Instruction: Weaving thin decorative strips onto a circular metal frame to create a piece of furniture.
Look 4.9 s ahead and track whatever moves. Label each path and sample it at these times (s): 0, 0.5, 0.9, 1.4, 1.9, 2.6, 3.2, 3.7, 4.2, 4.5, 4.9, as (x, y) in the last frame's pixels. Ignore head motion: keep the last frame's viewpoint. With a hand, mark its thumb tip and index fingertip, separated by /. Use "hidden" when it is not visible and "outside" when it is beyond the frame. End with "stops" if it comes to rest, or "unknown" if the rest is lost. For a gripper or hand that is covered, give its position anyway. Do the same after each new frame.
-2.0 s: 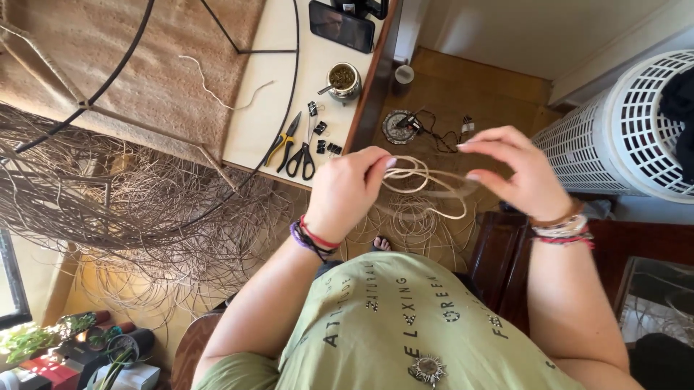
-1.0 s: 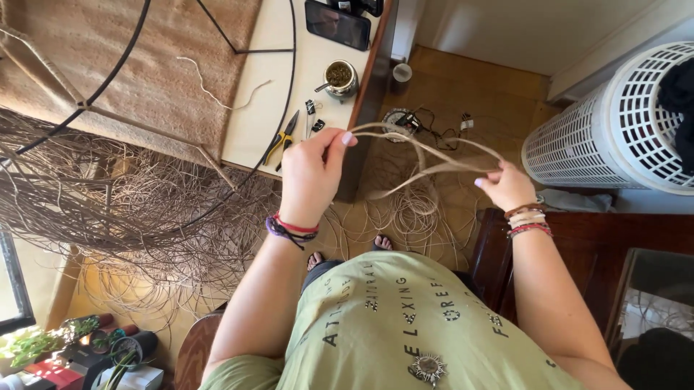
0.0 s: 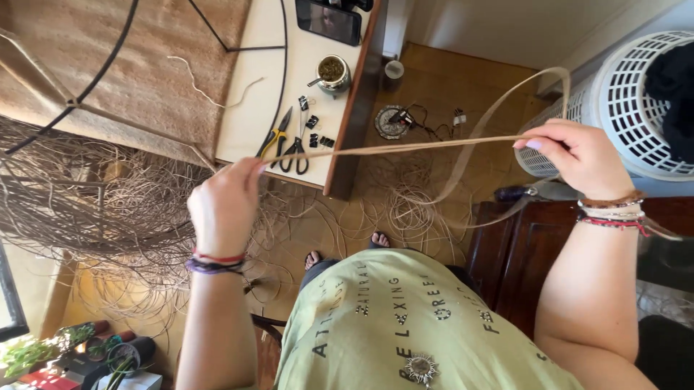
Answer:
tan paper cord strand: (445, 144) (431, 175) (412, 162) (422, 149) (407, 148) (437, 110) (406, 156) (409, 147) (415, 142) (406, 156) (414, 155)
left hand: (258, 165)/(256, 166) (432, 185)/(416, 155) (355, 197)/(340, 148) (396, 159)/(396, 160) (378, 152)/(382, 159) (361, 151)/(358, 163) (374, 157)/(367, 174) (368, 155)/(361, 173) (365, 158)/(356, 176) (379, 159)/(368, 177) (370, 166)/(362, 182)
right hand: (533, 138)/(519, 143) (436, 178)/(438, 179) (466, 161)/(461, 162) (463, 145)/(454, 136) (434, 140)/(423, 134) (505, 113)/(518, 82) (434, 151)/(420, 129) (457, 133)/(448, 115) (485, 136)/(486, 124) (436, 151)/(417, 119) (466, 149)/(463, 145)

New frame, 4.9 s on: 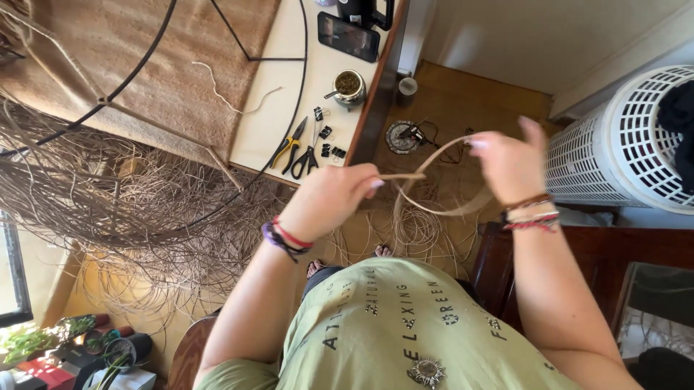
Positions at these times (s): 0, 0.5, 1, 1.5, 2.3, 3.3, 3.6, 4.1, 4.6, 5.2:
tan paper cord strand: (421, 173) (421, 167) (413, 148) (411, 163) (413, 180) (408, 175) (411, 169) (405, 170) (377, 192) (224, 173)
left hand: (378, 181)/(369, 196) (369, 173)/(362, 190) (359, 166)/(353, 183) (363, 172)/(356, 189) (381, 177)/(371, 193) (386, 171)/(375, 188) (369, 169)/(361, 187) (369, 173)/(363, 192) (371, 194)/(369, 198) (221, 186)/(227, 180)
right hand: (473, 171)/(470, 166) (512, 144)/(500, 145) (510, 162)/(525, 155) (508, 165)/(511, 155) (458, 171)/(441, 148) (434, 184)/(427, 143) (496, 178)/(502, 164) (486, 170)/(484, 158) (387, 197)/(388, 190) (225, 162)/(221, 158)

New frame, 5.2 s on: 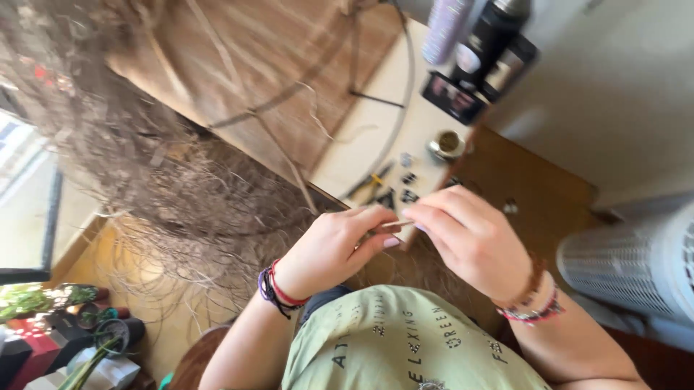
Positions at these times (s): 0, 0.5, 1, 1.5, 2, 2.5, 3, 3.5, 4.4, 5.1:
tan paper cord strand: (401, 223) (122, 31) outside outside outside outside outside outside outside outside
left hand: (394, 235)/(392, 227) (67, 18)/(75, 12) outside outside (162, 8)/(167, 23) outside outside (144, 24)/(162, 47) outside outside/(217, 4)
right hand: (414, 217)/(407, 210) (194, 30)/(170, 23) outside outside outside outside outside outside outside outside

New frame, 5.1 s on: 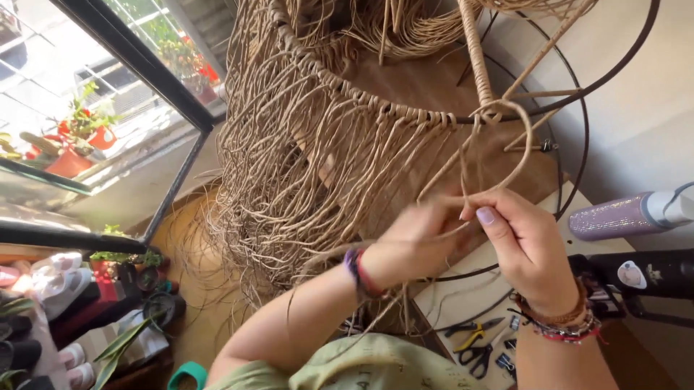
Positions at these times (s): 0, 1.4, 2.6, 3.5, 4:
left hand: (474, 222)/(473, 233) (468, 222)/(484, 208) (453, 256)/(453, 253) (426, 274)/(435, 269) (456, 237)/(456, 229)

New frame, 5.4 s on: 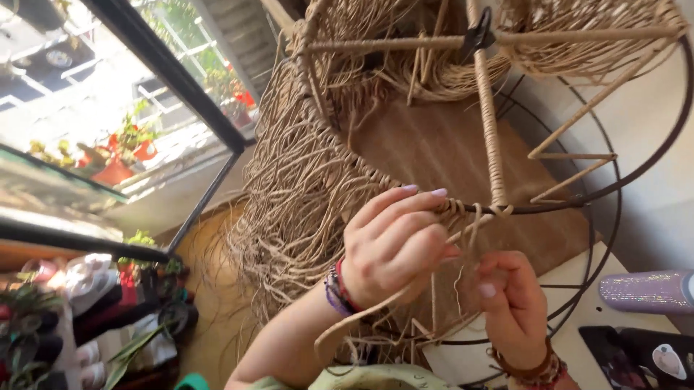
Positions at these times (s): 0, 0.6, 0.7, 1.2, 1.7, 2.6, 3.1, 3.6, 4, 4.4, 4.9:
tan paper cord strand: (468, 238) (467, 213) (478, 239) (472, 227) (464, 222) (475, 239) (465, 252) (451, 294) (436, 283) (444, 226) hidden
left hand: (452, 248)/(438, 245) (458, 169)/(459, 180) (488, 204)/(494, 183) (495, 188)/(465, 196) (486, 163)/(455, 172) (438, 94)/(434, 153) (460, 370)/(476, 324) (484, 230)/(487, 196) (492, 230)/(483, 201) (366, 282)/(410, 258) (279, 329)/(312, 313)
right hand: (489, 286)/(483, 277) (487, 268)/(470, 263) (483, 271)/(467, 269) (494, 257)/(486, 296) (485, 258)/(485, 298) (480, 269)/(481, 307) (490, 280)/(450, 281) (460, 262)/(461, 292) (407, 296)/(420, 331) (356, 357)/(363, 346) outside/(364, 375)

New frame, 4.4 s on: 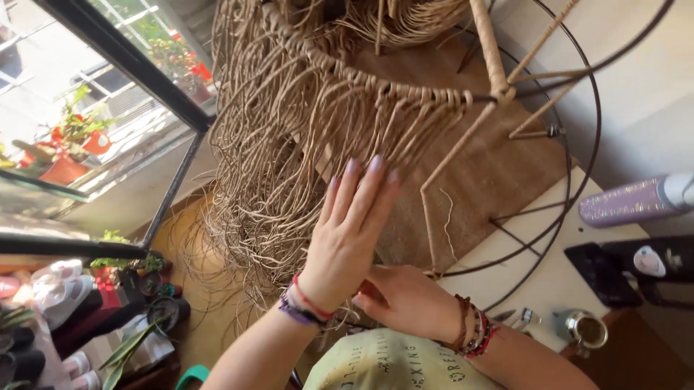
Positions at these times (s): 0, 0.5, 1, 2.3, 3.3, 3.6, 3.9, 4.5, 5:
left hand: (355, 217)/(400, 179) (272, 289)/(303, 266) outside outside outside outside outside outside outside
right hand: (356, 297)/(361, 288) (358, 354)/(366, 318) outside (480, 382)/(493, 384) outside outside outside outside outside

